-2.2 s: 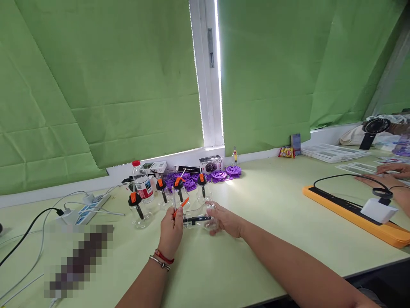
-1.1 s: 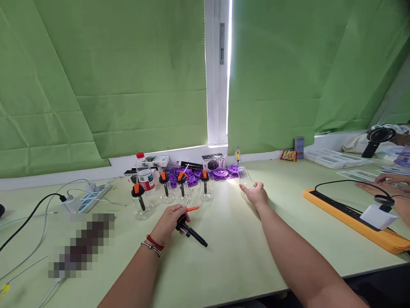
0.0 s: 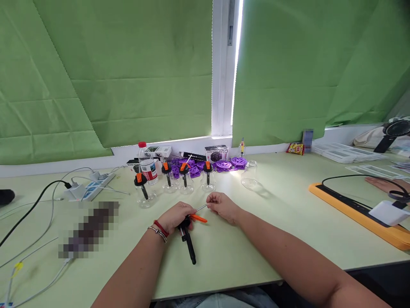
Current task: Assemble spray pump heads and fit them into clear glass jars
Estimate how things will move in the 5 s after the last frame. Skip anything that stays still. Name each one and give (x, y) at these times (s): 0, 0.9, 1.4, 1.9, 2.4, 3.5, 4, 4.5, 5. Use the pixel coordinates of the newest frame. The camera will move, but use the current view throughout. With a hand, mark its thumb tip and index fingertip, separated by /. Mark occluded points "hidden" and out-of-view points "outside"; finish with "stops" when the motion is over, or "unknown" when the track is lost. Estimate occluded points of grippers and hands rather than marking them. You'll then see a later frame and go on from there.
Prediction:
black spray pump head: (184, 225) (185, 224) (181, 217) (176, 208) (187, 198) (190, 193) (189, 197) stops
orange trigger lever: (198, 218) (198, 219) (192, 208) (181, 195) (193, 191) (188, 187) hidden hidden hidden
black pump tube: (191, 250) (191, 250) (194, 235) (194, 214) (201, 206) (199, 212) (197, 210) stops
left hand: (198, 210)/(193, 219) (199, 210)/(192, 218) (191, 201)/(188, 209) (180, 191)/(179, 200) (196, 199)/(187, 192) (202, 219)/(189, 184) (201, 216)/(190, 192) (202, 216)/(189, 194) (202, 218)/(190, 195)
right hand: (205, 203)/(209, 204) (206, 203)/(209, 204) (210, 203)/(209, 202) (204, 200)/(205, 199) (201, 203)/(202, 212) (197, 210)/(199, 223) stops

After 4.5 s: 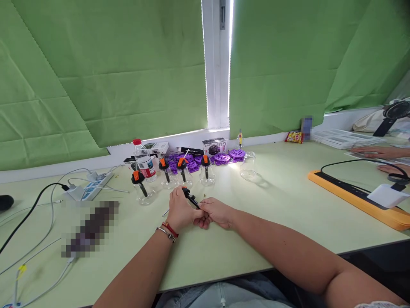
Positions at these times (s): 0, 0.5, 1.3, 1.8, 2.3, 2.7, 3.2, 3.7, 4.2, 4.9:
black spray pump head: (187, 193) (186, 192) (189, 196) (192, 196) (192, 195) (192, 194) (192, 195) (187, 196) (186, 197) (178, 198)
black pump tube: (195, 204) (195, 204) (198, 204) (200, 203) (200, 202) (200, 202) (200, 202) (196, 204) (194, 204) (186, 203)
left hand: (201, 210)/(187, 189) (201, 211)/(188, 190) (205, 209)/(190, 194) (204, 207)/(192, 193) (205, 207)/(192, 193) (206, 206)/(192, 193) (206, 205)/(192, 193) (204, 210)/(188, 195) (203, 210)/(186, 194) (194, 208)/(176, 187)
right hand: (196, 205)/(197, 217) (197, 206)/(198, 218) (205, 198)/(205, 205) (206, 201)/(197, 201) (208, 200)/(197, 198) (207, 201)/(196, 201) (207, 202)/(197, 201) (212, 202)/(203, 201) (211, 207)/(206, 208) (210, 211)/(200, 206)

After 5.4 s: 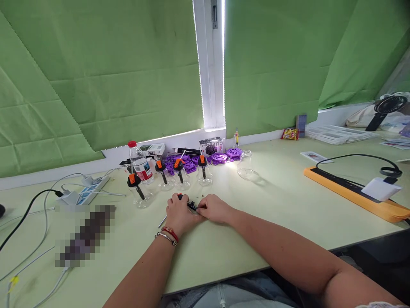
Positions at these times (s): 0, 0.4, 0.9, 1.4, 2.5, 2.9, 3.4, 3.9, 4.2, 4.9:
black pump tube: (193, 207) (217, 196) (220, 197) (220, 195) (214, 195) hidden hidden hidden hidden (220, 196)
small metal spring: hidden hidden hidden (215, 198) (206, 203) (201, 213) (197, 214) stops
left hand: (202, 215)/(189, 202) (199, 207)/(186, 197) (213, 210)/(213, 204) (213, 201)/(214, 200) (200, 206)/(201, 209) (193, 218)/(197, 218) (191, 219)/(195, 219) (190, 220)/(194, 219) (190, 220)/(193, 220) (200, 205)/(201, 210)
right hand: (200, 211)/(203, 217) (224, 201)/(221, 202) (227, 195)/(225, 198) (225, 193)/(223, 196) (217, 193)/(219, 195) (201, 191)/(197, 191) (190, 191)/(188, 194) (181, 194)/(176, 196) (181, 194)/(178, 196) (215, 185)/(209, 182)

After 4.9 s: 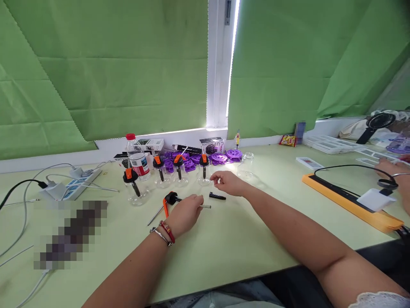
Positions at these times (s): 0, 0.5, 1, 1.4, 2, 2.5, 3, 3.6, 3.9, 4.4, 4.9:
black spray pump head: (172, 198) (172, 198) (172, 198) (172, 198) (172, 198) (172, 198) (172, 198) (180, 192) (185, 194) (189, 209) (167, 186)
orange trigger lever: (165, 206) (165, 206) (165, 206) (165, 206) (165, 206) (165, 206) (165, 206) (171, 194) (176, 198) (169, 200) (163, 203)
left hand: (200, 207)/(201, 211) (218, 190)/(219, 191) (214, 193)/(215, 190) (214, 196)/(214, 195) (213, 196)/(215, 196) (212, 196)/(214, 196) (183, 191)/(179, 187) (179, 198)/(180, 191) (184, 202)/(188, 192) (184, 213)/(196, 207) (170, 192)/(168, 186)
right hand: (216, 186)/(210, 182) (229, 188)/(223, 183) (223, 190)/(218, 183) (222, 193)/(214, 186) (222, 191)/(215, 184) (220, 190)/(215, 183) (220, 185)/(218, 180) (207, 192)/(204, 187) (190, 206)/(198, 213) (190, 196)/(195, 199) (192, 203)/(190, 207)

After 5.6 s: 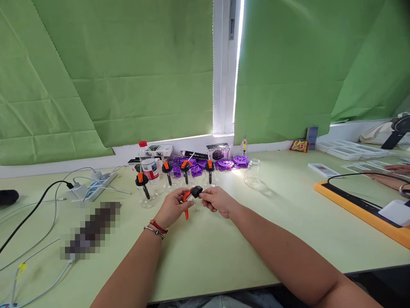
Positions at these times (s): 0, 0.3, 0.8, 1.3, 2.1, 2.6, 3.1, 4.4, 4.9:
black spray pump head: (196, 192) (213, 173) (201, 186) (159, 210) (153, 211) stops
orange trigger lever: (186, 203) (176, 202) (180, 210) (183, 203) stops
glass jar with black and orange spray pump: (145, 190) (145, 190) (145, 190) (145, 190) (142, 181) (146, 185) (189, 216) (177, 220) (175, 220)
left hand: (195, 202)/(193, 193) (179, 196)/(178, 200) (183, 195)/(179, 203) (169, 205)/(168, 202) (150, 182)/(141, 172) (144, 178)/(134, 166) (191, 193)/(193, 186) (184, 191)/(186, 198) (183, 190)/(186, 199)
right hand: (200, 194)/(202, 198) (215, 178)/(216, 182) (203, 192)/(204, 193) (190, 210)/(187, 204) (206, 192)/(203, 190) (212, 180)/(208, 185) (213, 179)/(216, 189) (209, 190)/(208, 188) (208, 190)/(210, 186)

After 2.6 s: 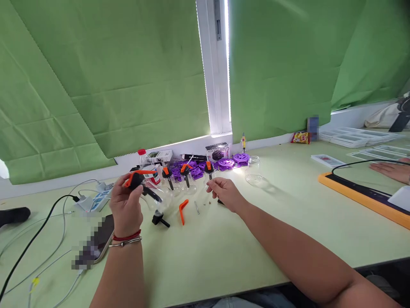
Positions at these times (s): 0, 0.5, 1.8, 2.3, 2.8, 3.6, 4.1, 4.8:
glass jar with black and orange spray pump: (147, 192) (192, 220) (180, 225) (177, 226) (174, 217) (176, 218) (188, 205) (189, 198)
left hand: (142, 186)/(133, 175) (190, 197)/(192, 190) (184, 195)/(187, 202) (183, 194)/(187, 203) (172, 191)/(176, 199) (172, 191)/(175, 197) (171, 189)/(176, 192) (171, 187)/(175, 198)
right hand: (210, 183)/(208, 188) (212, 181)/(216, 190) (208, 192)/(208, 190) (208, 193)/(209, 188) (211, 203)/(211, 204) (215, 204)/(212, 206) (201, 194)/(196, 203) (205, 198)/(200, 181)

